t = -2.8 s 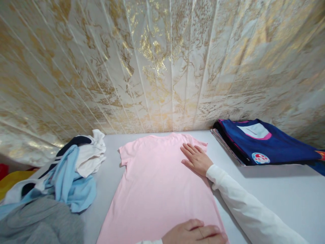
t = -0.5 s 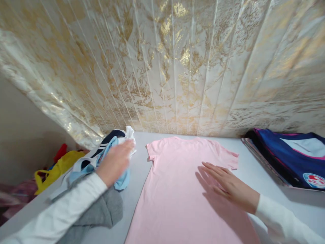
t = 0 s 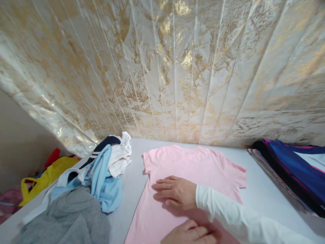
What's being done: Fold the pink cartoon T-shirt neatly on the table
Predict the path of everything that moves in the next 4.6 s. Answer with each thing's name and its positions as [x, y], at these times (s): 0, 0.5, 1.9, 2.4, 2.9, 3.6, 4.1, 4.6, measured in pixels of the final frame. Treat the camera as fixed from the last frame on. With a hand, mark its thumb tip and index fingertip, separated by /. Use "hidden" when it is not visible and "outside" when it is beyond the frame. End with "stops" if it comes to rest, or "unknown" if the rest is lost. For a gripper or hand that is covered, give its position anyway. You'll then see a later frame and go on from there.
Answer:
pink T-shirt: [190, 193] [190, 193] [190, 193] [190, 193] [190, 193] [191, 193] [197, 196] [198, 200]
left hand: outside/[217, 243] [173, 214]/[176, 211] [174, 158]/[173, 149] [177, 156]/[171, 147] [186, 161]/[184, 151] [170, 182]/[171, 168] [179, 177]/[179, 163] [173, 231]/[176, 201]
right hand: [166, 197]/[154, 188] [157, 184]/[150, 172] [185, 158]/[184, 150] [202, 160]/[206, 150] [208, 172]/[204, 160] [205, 211]/[201, 184] [215, 196]/[212, 175] outside/[211, 242]

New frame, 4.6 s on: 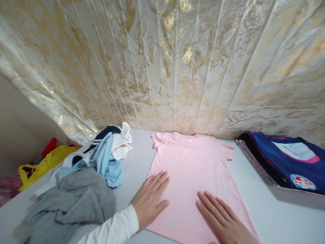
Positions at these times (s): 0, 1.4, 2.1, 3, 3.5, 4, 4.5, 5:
left hand: [168, 201]/[171, 179] [129, 220]/[142, 213] [171, 212]/[180, 208] outside/[192, 237] [215, 241]/[220, 214] [196, 205]/[201, 196] [175, 146]/[174, 139] [170, 145]/[167, 138]
right hand: outside/[198, 205] [163, 225]/[153, 212] [196, 236]/[188, 200] [229, 229]/[213, 212] [223, 207]/[218, 182] [182, 161]/[178, 150] [193, 149]/[195, 141] [197, 148]/[201, 141]

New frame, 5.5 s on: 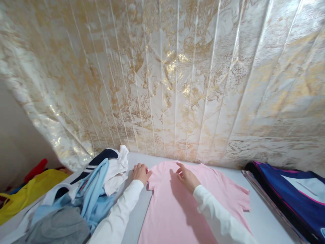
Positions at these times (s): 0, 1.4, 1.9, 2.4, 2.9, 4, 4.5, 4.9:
pink T-shirt: [189, 205] [197, 213] [198, 218] [198, 213] [202, 208] [196, 206] stops
right hand: [179, 175]/[176, 164] [181, 171]/[180, 167] [178, 175]/[179, 165] [183, 169]/[184, 164] [169, 160]/[171, 158] [183, 169]/[182, 169] [188, 172]/[187, 170] [187, 173]/[186, 172]

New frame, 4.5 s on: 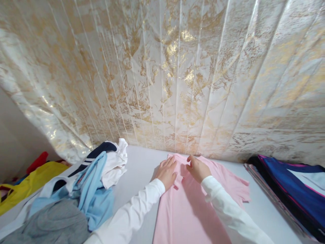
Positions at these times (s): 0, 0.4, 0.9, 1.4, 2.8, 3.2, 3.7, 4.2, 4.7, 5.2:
left hand: [175, 174]/[179, 165] [174, 188]/[180, 187] [172, 193]/[179, 188] [182, 203]/[176, 178] [179, 237]/[175, 201] outside/[169, 237] outside outside outside outside
right hand: [189, 166]/[188, 163] [188, 166]/[187, 165] [190, 167]/[187, 167] [178, 173]/[174, 162] [165, 168]/[166, 158] [163, 178]/[164, 164] [163, 201]/[163, 180] [186, 198]/[182, 181] [242, 179]/[243, 181] [216, 164]/[215, 162]

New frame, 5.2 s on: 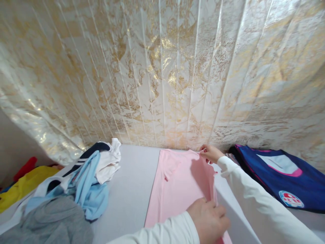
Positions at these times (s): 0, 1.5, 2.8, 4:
pink T-shirt: [183, 194] [179, 198] [180, 195] [181, 203]
left hand: [222, 231]/[221, 226] outside outside outside
right hand: [201, 155]/[200, 154] [200, 191]/[193, 176] [189, 168]/[186, 170] [210, 220]/[201, 195]

